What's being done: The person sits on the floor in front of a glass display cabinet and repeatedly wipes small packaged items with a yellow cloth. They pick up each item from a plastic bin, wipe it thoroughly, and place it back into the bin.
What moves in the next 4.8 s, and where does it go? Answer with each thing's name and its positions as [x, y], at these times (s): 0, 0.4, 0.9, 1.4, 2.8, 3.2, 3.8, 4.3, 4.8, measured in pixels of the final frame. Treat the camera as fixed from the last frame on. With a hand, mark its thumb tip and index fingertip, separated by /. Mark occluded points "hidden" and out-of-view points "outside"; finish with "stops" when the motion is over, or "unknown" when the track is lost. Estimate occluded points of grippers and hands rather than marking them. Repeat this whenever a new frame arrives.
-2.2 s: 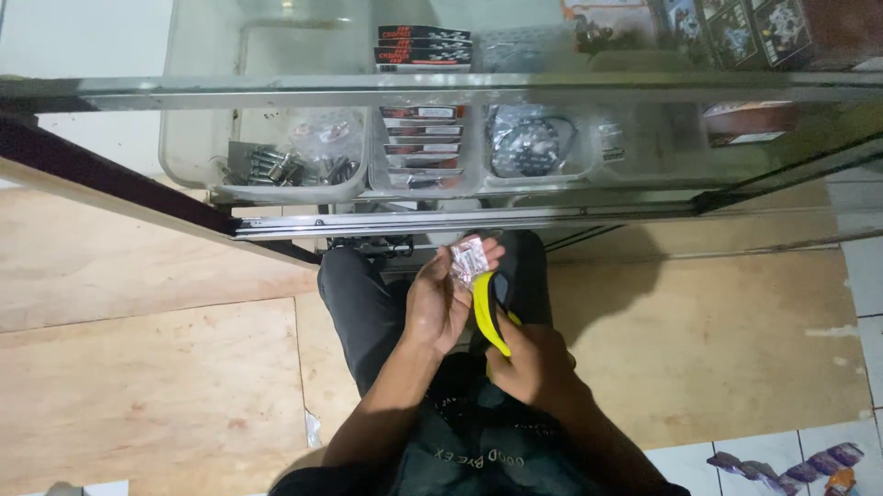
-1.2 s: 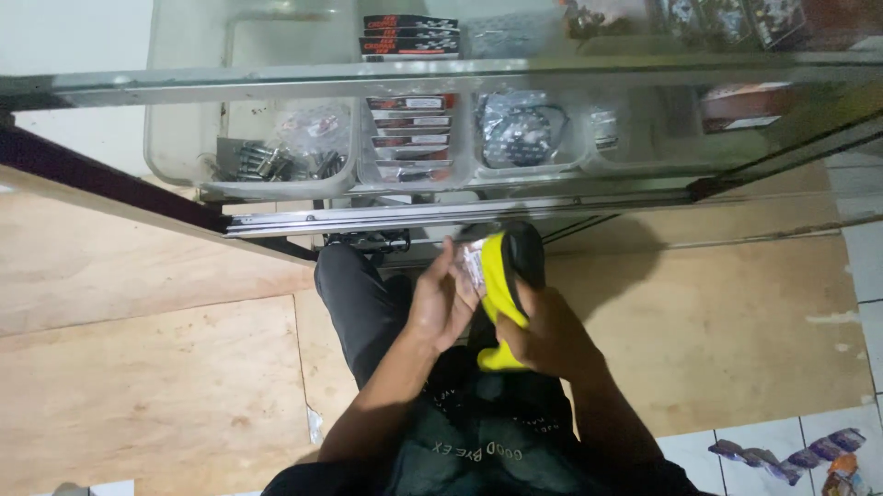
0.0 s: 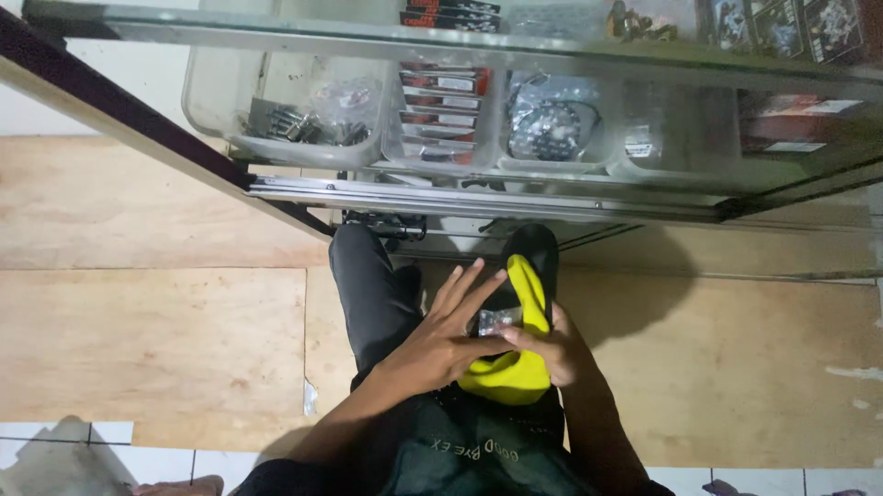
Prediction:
yellow and grey cloth: [521, 344] [523, 331] [544, 314] [500, 310] [472, 299] [469, 304] [475, 278] [474, 283] [485, 275]
small clear plastic packet with label: [498, 322] [497, 314] [495, 309] hidden [463, 263] [471, 265] hidden hidden [467, 256]
left hand: [498, 347]/[516, 345] [472, 325]/[476, 276] [473, 295]/[503, 287] [484, 288]/[509, 284] [443, 263]/[469, 242] [435, 257]/[463, 237] [452, 262]/[477, 242] [448, 256]/[465, 235] [459, 261]/[480, 239]
right hand: [506, 334]/[514, 311] [497, 323]/[513, 311] [511, 317]/[530, 319] [491, 345]/[494, 307] [468, 337]/[461, 304] [477, 341]/[455, 298] [465, 310]/[469, 263] [476, 324]/[474, 278] [483, 307]/[484, 259]

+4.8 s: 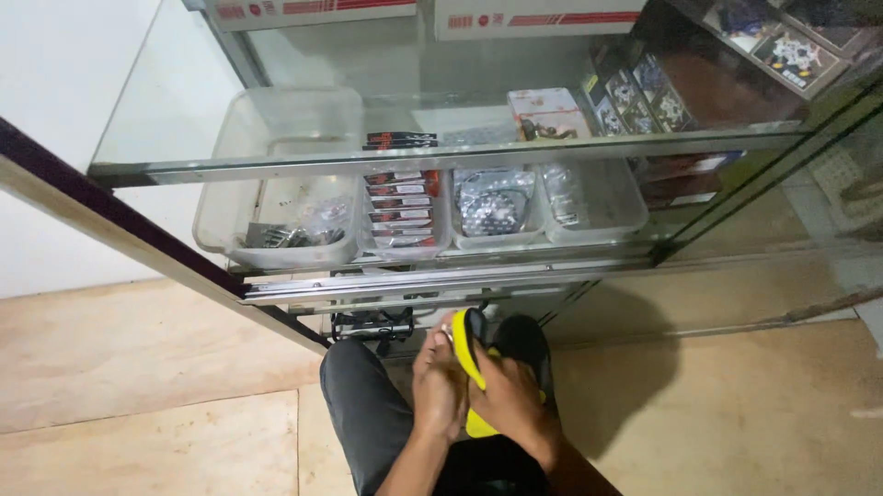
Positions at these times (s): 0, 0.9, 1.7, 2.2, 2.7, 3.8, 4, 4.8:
yellow and grey cloth: [469, 351] [465, 378] [461, 373] [476, 377] [512, 346] [502, 302] [480, 312] [524, 343]
small clear plastic packet with label: [447, 332] [445, 328] [459, 332] [440, 323] [450, 311] [463, 302] [453, 296] [497, 320]
left hand: [440, 337]/[457, 316] [421, 320]/[445, 305] [429, 320]/[458, 313] [419, 312]/[431, 292] [424, 294]/[441, 273] [449, 300]/[468, 284] [454, 304]/[473, 290] [499, 335]/[509, 329]
right hand: [473, 383]/[465, 336] [475, 413]/[458, 374] [474, 417]/[458, 367] [485, 410]/[474, 382] [483, 344]/[489, 334] [495, 328]/[494, 299] [499, 330]/[499, 298] [513, 306]/[521, 306]

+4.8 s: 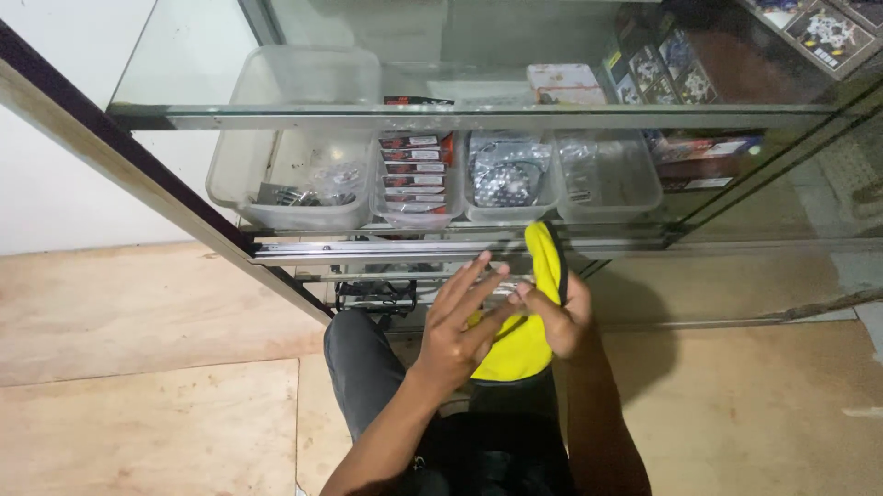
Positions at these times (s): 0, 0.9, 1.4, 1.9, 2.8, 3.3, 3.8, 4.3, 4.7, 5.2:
yellow and grey cloth: [531, 317] [492, 289] [503, 318] [502, 326] [540, 316] [481, 301] [492, 296] [475, 307] [525, 313] [518, 338]
small clear plastic packet with label: [508, 292] [461, 277] [468, 275] [462, 282] [503, 294] [486, 296] [471, 298] [488, 282] [476, 279] [478, 275]
left hand: [511, 304]/[522, 299] [444, 266]/[471, 257] [444, 267]/[471, 259] [452, 272]/[473, 258] [502, 308]/[483, 248] [455, 262]/[493, 255] [449, 263]/[500, 263] [454, 270]/[478, 267] [457, 277]/[467, 264] [466, 278]/[480, 268]
right hand: [523, 281]/[530, 281] [495, 319]/[491, 289] [503, 333]/[491, 316] [500, 348]/[493, 317] [517, 291]/[530, 292] [481, 344]/[475, 316] [495, 333]/[489, 297] [481, 342]/[464, 315] [514, 332]/[511, 318] [506, 316]/[506, 338]

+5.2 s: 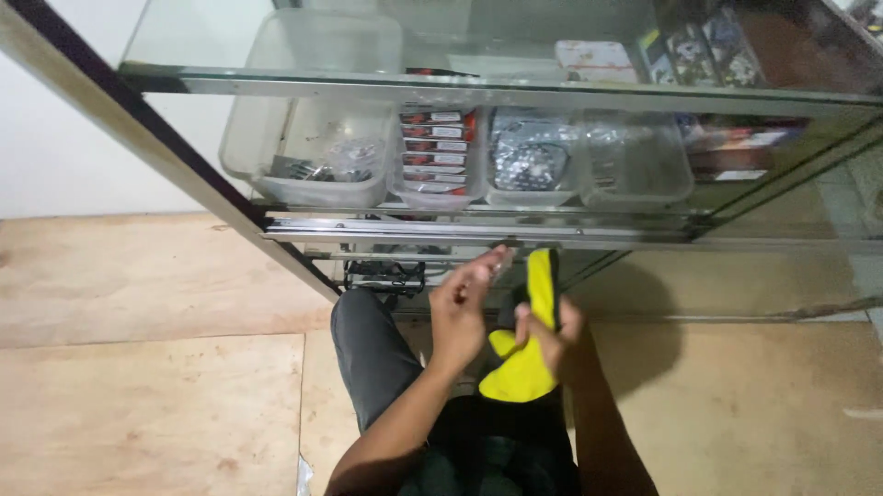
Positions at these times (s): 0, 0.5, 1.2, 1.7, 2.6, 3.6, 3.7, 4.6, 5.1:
yellow and grey cloth: [531, 331] [566, 312] [563, 334] [583, 345] [571, 354] [576, 363] [576, 360] [525, 282] [510, 305]
small clear plastic packet with label: [497, 266] [531, 295] [638, 162] hidden hidden hidden hidden hidden hidden
small clear plastic packet with label: hidden hidden hidden hidden hidden [354, 137] [350, 135] [503, 293] [504, 261]
left hand: [484, 268]/[498, 259] [525, 303]/[516, 277] [620, 172]/[640, 164] [630, 168]/[627, 173] [318, 171]/[358, 149] [349, 132]/[369, 126] [331, 146]/[361, 121] [496, 287]/[513, 264] [490, 268]/[506, 243]
right hand: [520, 307]/[519, 329] [532, 300]/[555, 299] [547, 308]/[557, 317] [566, 319]/[582, 326] [569, 339]/[574, 334] [580, 345]/[585, 336] [579, 344]/[586, 335] [514, 314]/[516, 298] [499, 340]/[504, 299]

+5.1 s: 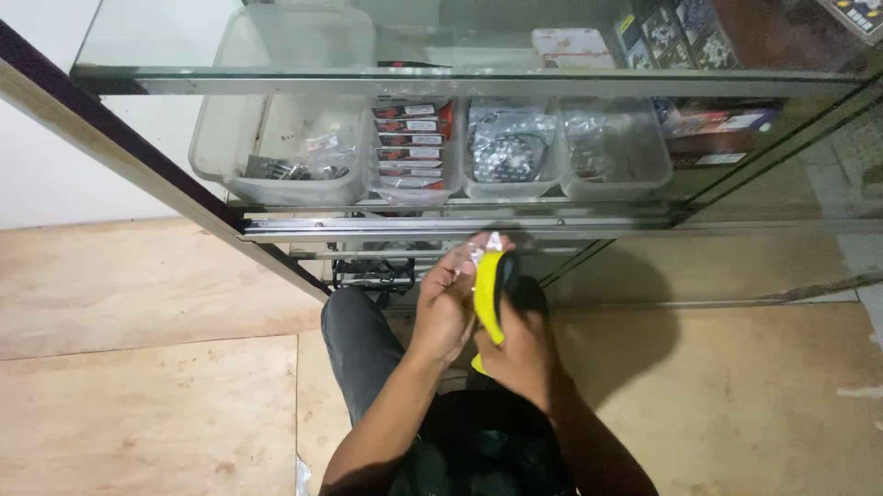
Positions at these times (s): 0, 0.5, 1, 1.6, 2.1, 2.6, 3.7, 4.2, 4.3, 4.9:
yellow and grey cloth: [493, 296] [484, 300] [492, 285] [487, 286] [516, 293] [475, 294] [520, 303] [489, 283] [496, 279] [486, 280]
small clear plastic packet with label: [484, 252] [472, 253] [487, 263] [506, 275] [452, 255] [459, 252] [488, 286] [465, 269] [468, 275] [464, 277]
left hand: [470, 260]/[487, 234] [462, 260]/[478, 238] [473, 302]/[494, 267] [470, 266]/[493, 252] [428, 249]/[439, 236] [435, 256]/[470, 243] [476, 273]/[485, 283] [455, 262]/[487, 248] [450, 263]/[485, 251] [450, 261]/[473, 262]
right hand: [483, 332]/[486, 291] [482, 345]/[484, 312] [498, 318]/[486, 279] [488, 326]/[484, 284] [506, 330]/[506, 299] [482, 337]/[475, 288] [505, 284]/[508, 283] [500, 305]/[487, 278] [503, 303]/[497, 273] [492, 314]/[490, 283]

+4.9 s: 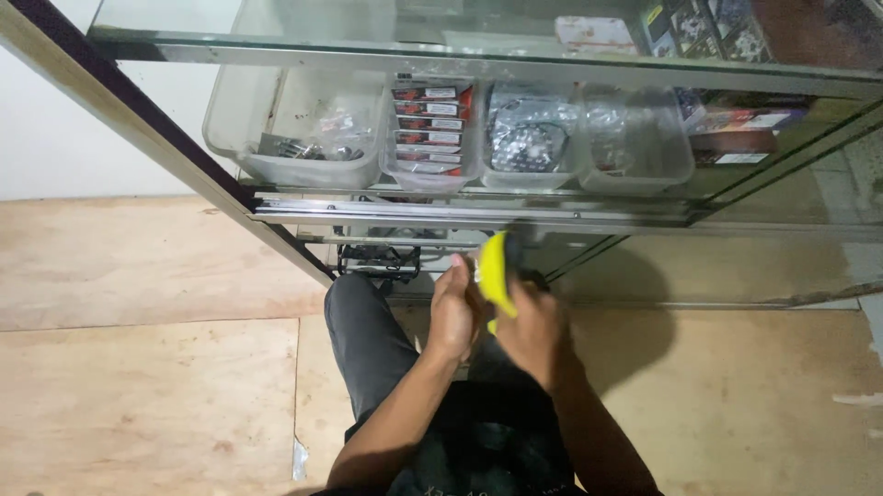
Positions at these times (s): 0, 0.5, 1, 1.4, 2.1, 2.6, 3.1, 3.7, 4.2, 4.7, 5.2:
yellow and grey cloth: [498, 273] [480, 283] [486, 283] [490, 285] [501, 330] [518, 335] [533, 324] [544, 277] [507, 292] [484, 300] [478, 298]
small clear plastic packet with label: [476, 269] [490, 255] [472, 254] [476, 256] [479, 257] [476, 268] [513, 305] [498, 286] [485, 279] [503, 276] [488, 271]
left hand: [463, 252]/[484, 254] [452, 249]/[488, 243] [449, 255]/[477, 242] [453, 252]/[492, 251] [442, 246]/[493, 244] [486, 264]/[481, 234] [516, 310]/[549, 294] [475, 266]/[503, 270] [469, 266]/[503, 259] [446, 258]/[510, 264] [428, 250]/[493, 252]
right hand: [502, 307]/[502, 276] [487, 320]/[479, 291] [489, 321]/[491, 301] [493, 330]/[496, 302] [496, 333]/[499, 340] [518, 305]/[516, 319] [526, 300]/[536, 290] [525, 281]/[539, 268] [505, 318]/[511, 265] [491, 336]/[483, 284] [487, 338]/[479, 296]

